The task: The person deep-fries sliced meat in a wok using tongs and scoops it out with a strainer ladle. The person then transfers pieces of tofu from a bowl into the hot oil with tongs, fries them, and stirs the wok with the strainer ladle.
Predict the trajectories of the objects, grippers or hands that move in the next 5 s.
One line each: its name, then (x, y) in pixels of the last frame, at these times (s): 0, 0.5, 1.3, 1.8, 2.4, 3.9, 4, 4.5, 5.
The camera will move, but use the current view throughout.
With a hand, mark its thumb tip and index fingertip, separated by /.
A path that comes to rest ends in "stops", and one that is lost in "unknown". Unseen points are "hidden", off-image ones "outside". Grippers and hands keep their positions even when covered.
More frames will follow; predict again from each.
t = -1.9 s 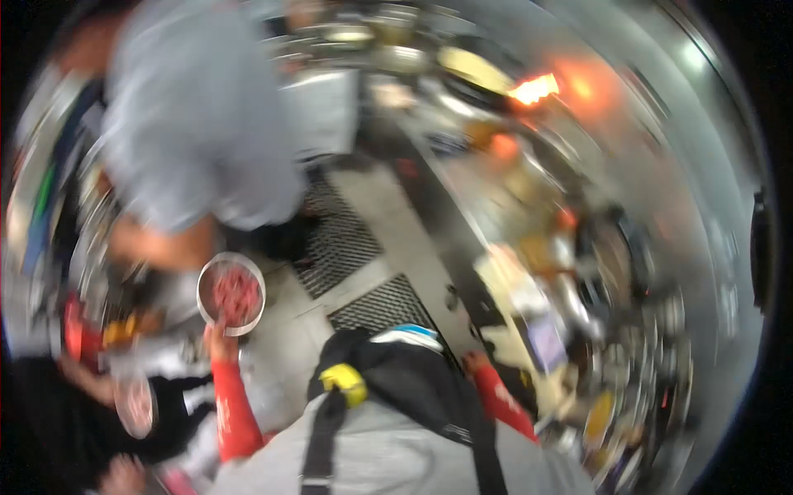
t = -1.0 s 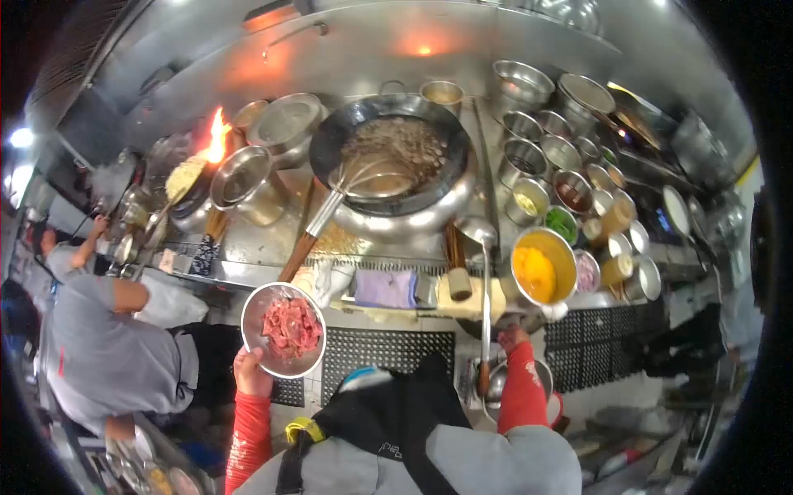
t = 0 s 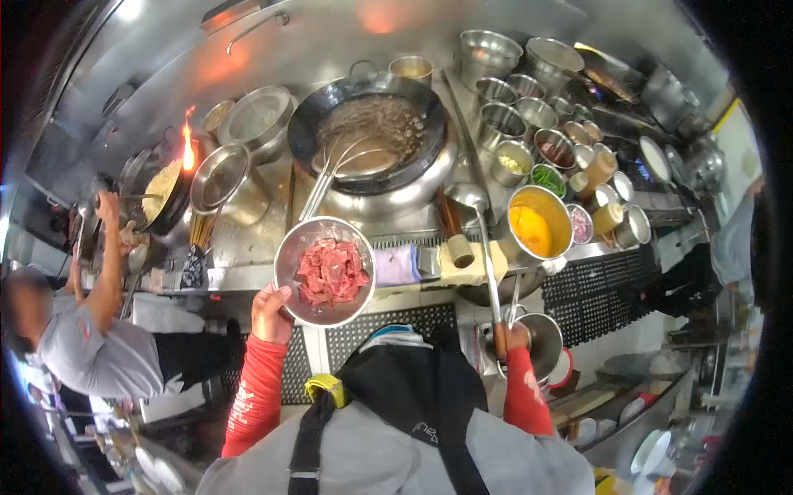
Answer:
small steel bowl: (325, 271) (318, 209) (269, 192) (263, 200) (288, 178) (266, 186) (261, 185) (269, 173) (266, 170)
long metal tongs: (514, 303) (600, 384) (363, 173) (311, 184) (292, 143) (360, 74) (338, 64) (263, 100) (369, 79)
raw red meat slices: (331, 272) (322, 217) (267, 200) (268, 203) (292, 181) (270, 192) (265, 191) (274, 182) (269, 179)
left hand: (287, 289)/(291, 280) (281, 228)/(282, 226) (249, 212)/(246, 216) (246, 223)/(240, 227) (270, 203)/(264, 206) (256, 206)/(251, 215) (252, 205)/(247, 214) (257, 193)/(251, 202) (253, 190)/(249, 200)
right hand: (501, 329)/(505, 332) (576, 401)/(577, 393) (468, 211)/(462, 148) (364, 191)/(384, 149) (345, 119)/(362, 93) (404, 64)/(417, 47) (387, 52)/(397, 28) (316, 63)/(334, 40) (407, 74)/(421, 55)

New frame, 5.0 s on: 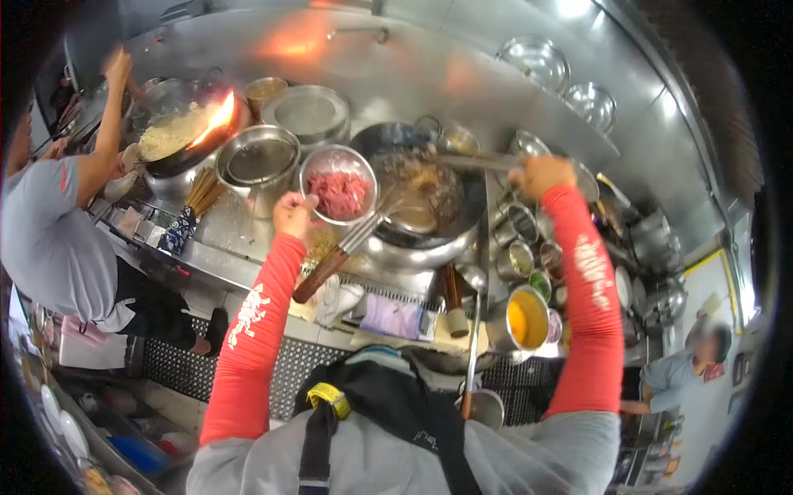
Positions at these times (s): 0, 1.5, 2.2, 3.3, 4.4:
small steel bowl: (338, 184) (348, 181) (354, 164) (311, 162) (358, 175)
long metal tongs: (477, 160) (468, 151) (435, 162) (440, 156) (466, 135)
raw red meat slices: (337, 194) (347, 189) (348, 169) (309, 167) (363, 181)
left hand: (315, 195)/(305, 204) (325, 190)/(317, 195) (330, 176)/(322, 182) (288, 181)/(277, 190) (331, 183)/(324, 188)
right hand: (512, 176)/(525, 165) (519, 166)/(532, 159) (490, 169)/(497, 149) (496, 171)/(508, 152) (519, 148)/(530, 139)

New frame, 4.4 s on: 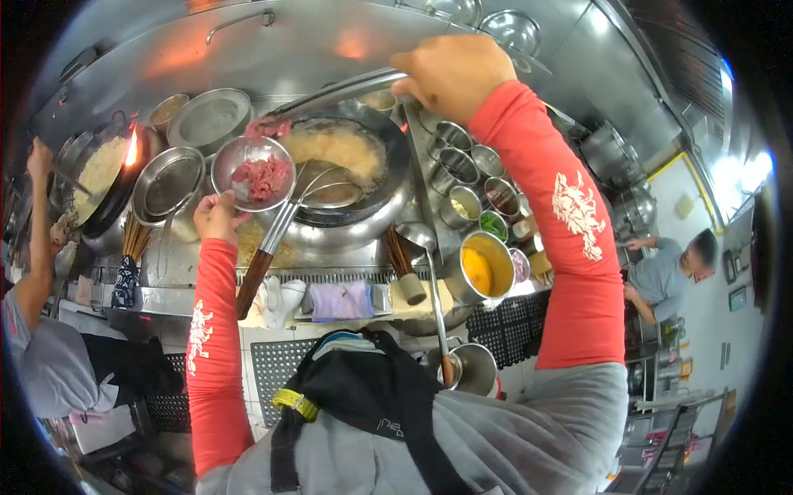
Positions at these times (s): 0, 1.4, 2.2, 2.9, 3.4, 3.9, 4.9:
small steel bowl: (253, 172) (240, 187) (257, 178) (235, 172) (234, 185) (243, 175) (288, 204)
long metal tongs: (335, 94) (327, 103) (334, 129) (302, 153) (347, 136) (312, 151) (502, 297)
raw red meat slices: (260, 177) (251, 196) (261, 190) (238, 185) (247, 189) hidden hidden
left hand: (229, 191)/(223, 198) (220, 206)/(215, 215) (231, 196)/(226, 205) (214, 196)/(208, 207) (216, 203)/(209, 214) (224, 196)/(218, 205) (250, 230)/(242, 238)
right hand: (402, 88)/(416, 75) (396, 100)/(412, 89) (402, 126)/(416, 113) (365, 145)/(372, 114) (394, 134)/(409, 124) (378, 153)/(379, 128) (532, 343)/(523, 352)

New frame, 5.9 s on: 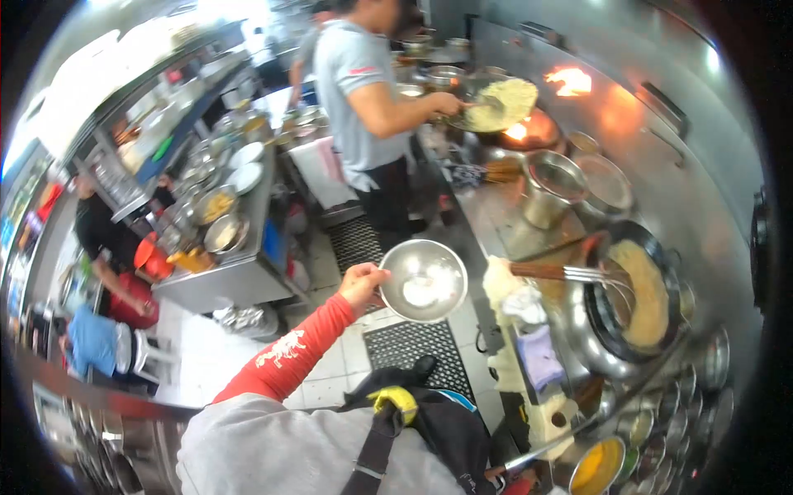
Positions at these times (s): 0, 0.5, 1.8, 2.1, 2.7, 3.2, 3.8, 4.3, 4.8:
small steel bowl: (423, 280) (343, 253) (187, 299) (133, 374) hidden hidden hidden hidden hidden
wire strainer with wooden handle: (582, 275) (582, 275) (582, 275) (582, 275) (582, 275) (582, 275) (582, 275) (584, 275) (605, 262)
left hand: (386, 271)/(382, 278) (327, 269)/(328, 271) (191, 317)/(197, 319) (143, 377)/(150, 379) (324, 264)/(326, 264) (400, 280)/(401, 277) (485, 370)/(495, 362) (532, 275)/(564, 266) (558, 248)/(588, 245)
right hand: (524, 455)/(519, 460) (571, 443)/(569, 445) (336, 211)/(343, 213) (330, 217)/(337, 220) (348, 255)/(358, 259) (477, 424)/(483, 424) (504, 361)/(495, 358) (510, 416)/(507, 415) (515, 437)/(516, 437)

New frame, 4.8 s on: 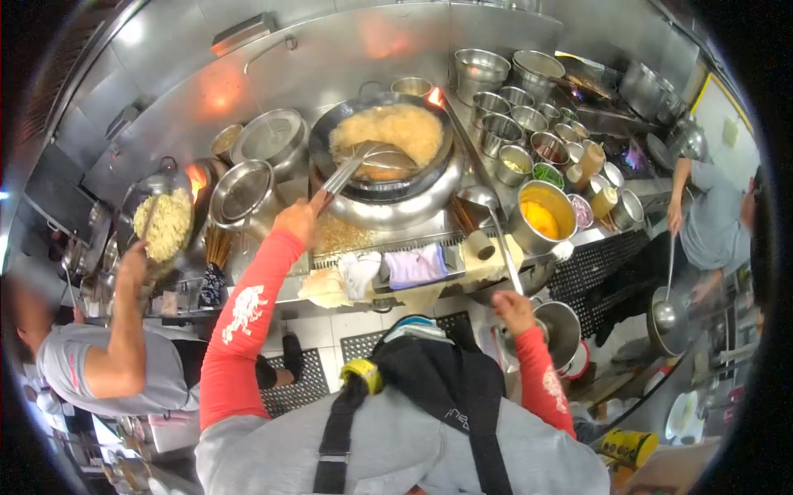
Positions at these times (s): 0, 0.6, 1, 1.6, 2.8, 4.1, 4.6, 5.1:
wire strainer with wooden handle: (344, 173) (336, 157) (357, 159) (347, 150) (407, 154) (392, 156) (403, 120) (333, 148)
long steel ladle with wooden grip: (506, 254) (504, 253) (498, 207) (437, 182) (412, 199) (486, 178) (463, 111) (454, 106)
golden fried pieces: hidden (379, 163) (398, 159) (394, 160) (423, 157) (412, 143) (392, 81) (358, 122)
left hand: (313, 226)/(322, 190) (298, 211)/(308, 178) (313, 214)/(330, 177) (301, 202)/(311, 173) (366, 186)/(364, 188) (350, 182)/(359, 185) (346, 200)/(353, 194) (345, 202)/(348, 196)
right hand: (496, 299)/(495, 296) (517, 306)/(524, 289) (514, 279)/(520, 253) (470, 226)/(466, 199) (432, 251)/(440, 217) (533, 237)/(525, 204) (498, 179)/(498, 144) (479, 175)/(475, 137)

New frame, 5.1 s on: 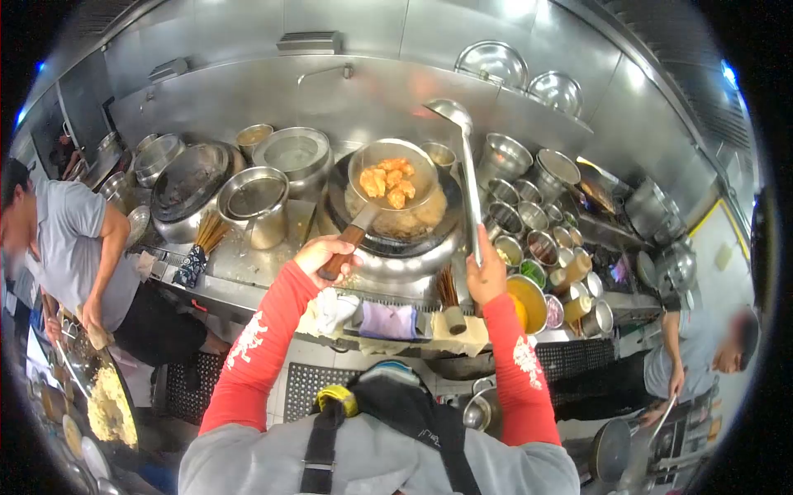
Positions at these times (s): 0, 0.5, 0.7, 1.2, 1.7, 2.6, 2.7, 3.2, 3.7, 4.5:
wire strainer with wooden handle: (372, 207) (369, 217) (369, 194) (374, 209) (362, 210) (299, 285) (301, 289) (297, 278) stops
long steel ladle with wooden grip: (471, 188) (464, 215) (467, 184) (468, 204) (404, 229) (372, 248) (353, 260) (266, 486) hidden outside
golden fried pieces: (388, 181) (384, 190) (396, 157) (396, 189) (370, 188) (266, 220) (226, 243) outside hidden hidden
left hand: (352, 247)/(356, 242) (350, 253)/(353, 250) (351, 248)/(356, 239) (357, 246)/(363, 241) (364, 250)/(363, 246) (285, 334)/(296, 333) (280, 343)/(297, 343) (349, 489)/(345, 493) outside outside
right hand: (473, 260)/(481, 226) (463, 270)/(471, 243) (472, 255)/(477, 219) (475, 264)/(480, 229) (416, 236)/(415, 229) (447, 287)/(421, 256) (442, 296)/(404, 265) (310, 458)/(280, 462) unknown

